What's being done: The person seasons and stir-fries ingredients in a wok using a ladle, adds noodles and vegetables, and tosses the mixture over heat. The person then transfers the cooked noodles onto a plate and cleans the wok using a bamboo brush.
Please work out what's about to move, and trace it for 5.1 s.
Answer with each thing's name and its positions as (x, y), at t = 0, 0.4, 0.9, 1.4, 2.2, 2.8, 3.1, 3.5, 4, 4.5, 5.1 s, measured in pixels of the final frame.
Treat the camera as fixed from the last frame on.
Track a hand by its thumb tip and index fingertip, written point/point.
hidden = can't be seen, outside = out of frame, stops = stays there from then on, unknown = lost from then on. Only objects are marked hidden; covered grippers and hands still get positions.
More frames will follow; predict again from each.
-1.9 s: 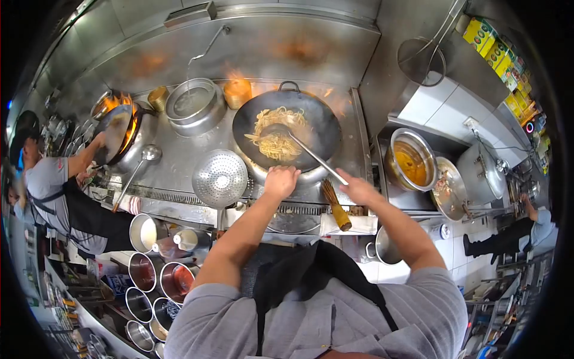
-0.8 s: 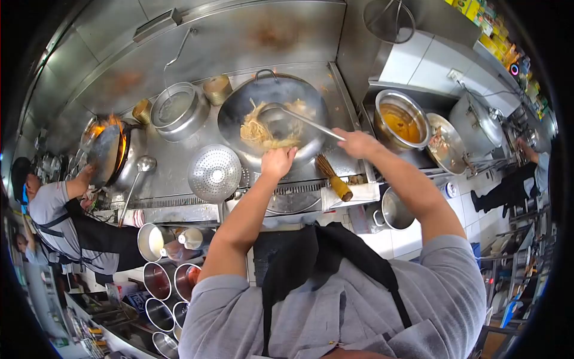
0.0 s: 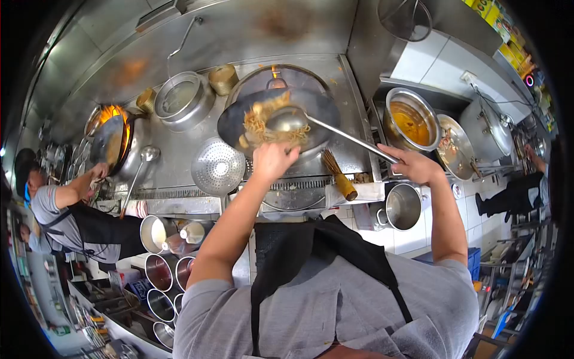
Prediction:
black wok: (279, 124) (280, 126) (271, 108) stops
long steel ladle: (341, 135) (325, 135) (332, 123) (316, 117) (325, 109) (312, 112) hidden hidden hidden hidden hidden
yellow noodles: (271, 124) (274, 87) (272, 112) stops
left hand: (295, 149)/(285, 156) (304, 179)/(293, 185) (276, 191)/(271, 177) (226, 235)/(219, 225) (288, 173)/(284, 154) (262, 258)/(254, 254) outside outside outside outside (357, 350)/(360, 347)
right hand: (392, 168)/(379, 144) (368, 173)/(358, 149) (366, 160)/(359, 138) (325, 148)/(326, 127) (349, 148)/(347, 122) (320, 133)/(309, 117) (228, 271)/(203, 276) (290, 268)/(285, 268) outside outside outside

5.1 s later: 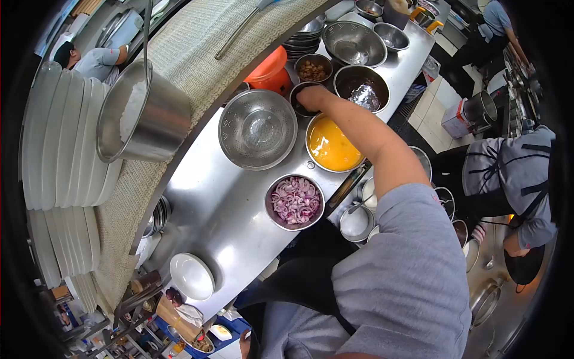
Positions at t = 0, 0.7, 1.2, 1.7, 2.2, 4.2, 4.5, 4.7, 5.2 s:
handful of green vegetables: (312, 110) (318, 106) (347, 307) outside outside hidden hidden hidden hidden
small steel bowl for shrimp: (191, 144) (191, 144) (191, 144) hidden hidden (197, 157) (289, 269) (392, 345) outside
left hand: (250, 332)/(247, 328) (214, 295)/(207, 282) (267, 290)/(277, 277) (337, 325)/(350, 319) (375, 342)/(385, 334) (202, 169)/(199, 163) (282, 276)/(286, 258) (387, 340)/(391, 334) outside
right hand: (308, 105)/(306, 103) (317, 110)/(315, 104) (348, 312)/(349, 310) outside outside (386, 343)/(388, 338) outside outside outside

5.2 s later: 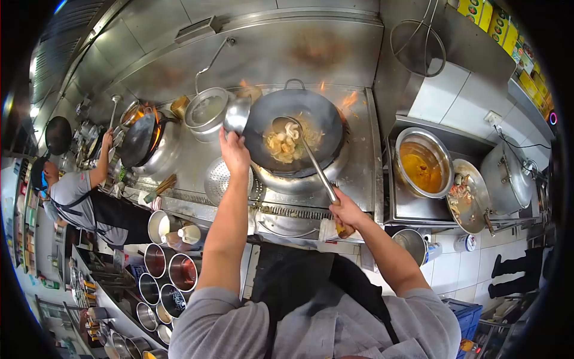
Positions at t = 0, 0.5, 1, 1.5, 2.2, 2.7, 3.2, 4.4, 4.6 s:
black wok: (293, 131) (293, 131) (293, 131) (293, 131) (293, 131) (291, 131) (287, 158) (282, 162) (279, 164)
long steel ladle: (314, 163) (323, 153) (313, 126) (304, 120) (308, 144) (323, 171) (323, 166) (316, 163) (328, 176)
yellow noodles: (291, 142) (287, 141) (279, 151) (279, 151) (279, 140) (261, 141) (276, 133) (280, 124) (268, 139)
small steel bowl for shrimp: (237, 117) (244, 142) (147, 336) outside hidden hidden hidden hidden hidden
white folded cloth: (250, 222) (250, 222) (250, 222) (250, 222) (247, 216) (275, 178) (268, 216) (272, 221) (267, 213)
left hand: (239, 139)/(237, 141) (239, 158)/(237, 156) (170, 340)/(169, 339) outside (252, 221)/(241, 209) (270, 164)/(278, 168) (271, 199)/(275, 197) (276, 214)/(278, 214) (267, 201)/(272, 203)
right hand: (330, 210)/(328, 192) (347, 203)/(344, 179) (310, 180)/(309, 168) (302, 163)/(300, 164) (317, 174)/(308, 151) (331, 229)/(327, 197) (350, 222)/(337, 192) (348, 216)/(330, 190) (361, 229)/(346, 198)

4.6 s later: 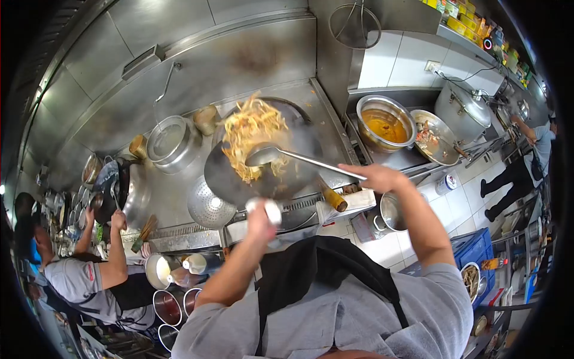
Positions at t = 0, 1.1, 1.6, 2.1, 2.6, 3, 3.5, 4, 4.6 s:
black wok: (262, 162) (255, 137) (255, 137) (255, 137) (254, 134) (254, 133) (254, 153) (263, 166) (256, 143)
long steel ladle: (307, 161) (304, 126) (287, 128) (284, 144) (298, 147) (299, 165) (310, 155) (304, 159) (310, 166)
yellow noodles: (252, 135) (248, 142) (248, 142) (252, 142) (251, 143) (247, 138) (254, 145) (254, 118) (249, 116)
white folded cloth: (266, 211) (246, 278) (228, 295) (232, 245) (266, 177) (270, 174) (260, 193) (272, 228) (261, 183)
left hand: (264, 198)/(269, 199) (239, 266)/(251, 264) (220, 292)/(224, 286) (230, 239)/(235, 232) (257, 165)/(269, 169) (270, 163)/(273, 166) (259, 184)/(263, 182) (272, 210)/(274, 209) (260, 174)/(265, 176)
right hand: (361, 185)/(338, 164) (324, 154)/(314, 133) (298, 155)/(293, 132) (335, 156)/(310, 145) (335, 184)/(322, 160) (350, 184)/(329, 165) (360, 179)/(338, 157) (354, 184)/(332, 164) (356, 199)/(340, 179)

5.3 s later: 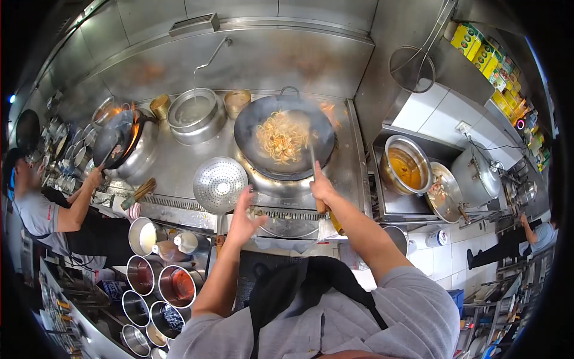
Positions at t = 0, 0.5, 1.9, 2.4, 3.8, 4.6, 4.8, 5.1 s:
black wok: (284, 136) (284, 136) (286, 151) (283, 161) (286, 138) stops
long steel ladle: (313, 157) (315, 151) (344, 167) (321, 171) (341, 181) (336, 143) (316, 149) (321, 139)
yellow noodles: (283, 136) (283, 136) (309, 155) (297, 123) (295, 143) (286, 139) stops
white folded cloth: (257, 215) (257, 215) (257, 215) (257, 215) (257, 215) (246, 222) (248, 222) (179, 246)
left hand: (267, 225)/(251, 193) outside (299, 185)/(290, 188) (293, 220)/(283, 223) (294, 196)/(292, 182) (248, 223)/(235, 206) (246, 222)/(239, 211) (174, 245)/(177, 230)
right hand: (314, 181)/(320, 160) (312, 162)/(317, 143) (391, 203)/(377, 178) (355, 211)/(342, 186) (380, 220)/(369, 195) (354, 175)/(351, 153) (319, 180)/(324, 161) (320, 169)/(325, 148)

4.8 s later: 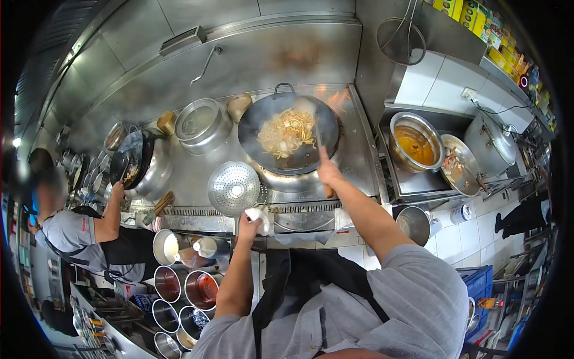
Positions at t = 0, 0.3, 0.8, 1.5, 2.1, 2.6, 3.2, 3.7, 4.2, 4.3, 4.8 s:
black wok: (288, 133) (288, 133) (288, 133) (291, 138) (288, 140) (287, 144) (291, 135) (288, 143) (286, 143) (287, 154) (287, 138)
long steel ladle: (318, 139) (321, 128) (322, 148) (317, 152) (338, 175) (338, 173) (336, 168) (338, 186) (369, 158) (385, 156) (424, 165)
yellow noodles: (286, 132) (286, 132) (292, 142) (289, 130) (291, 149) (287, 136) (285, 143) (288, 135) (286, 124) (287, 125) (288, 148)
white folded cloth: (259, 220) (192, 250) (256, 221) (286, 185) (288, 176) (282, 178) (288, 173) (281, 182) (285, 197) (285, 213) (283, 175)
left hand: (260, 220)/(253, 211) (189, 250)/(192, 236) (248, 211)/(260, 210) (288, 179)/(290, 179) (287, 167)/(291, 169) (283, 173)/(287, 173) (286, 167)/(289, 168) (279, 175)/(284, 176) (287, 191)/(288, 188) (288, 199)/(288, 194) (282, 166)/(287, 167)
right hand: (326, 169)/(329, 150) (325, 159)/(327, 137) (370, 174)/(351, 157) (354, 185)/(339, 163) (383, 203)/(365, 179) (383, 210)/(368, 183) (382, 196)/(366, 173) (369, 239)/(367, 215) (378, 220)/(385, 192) (385, 218)/(395, 191) (418, 194)/(426, 175)

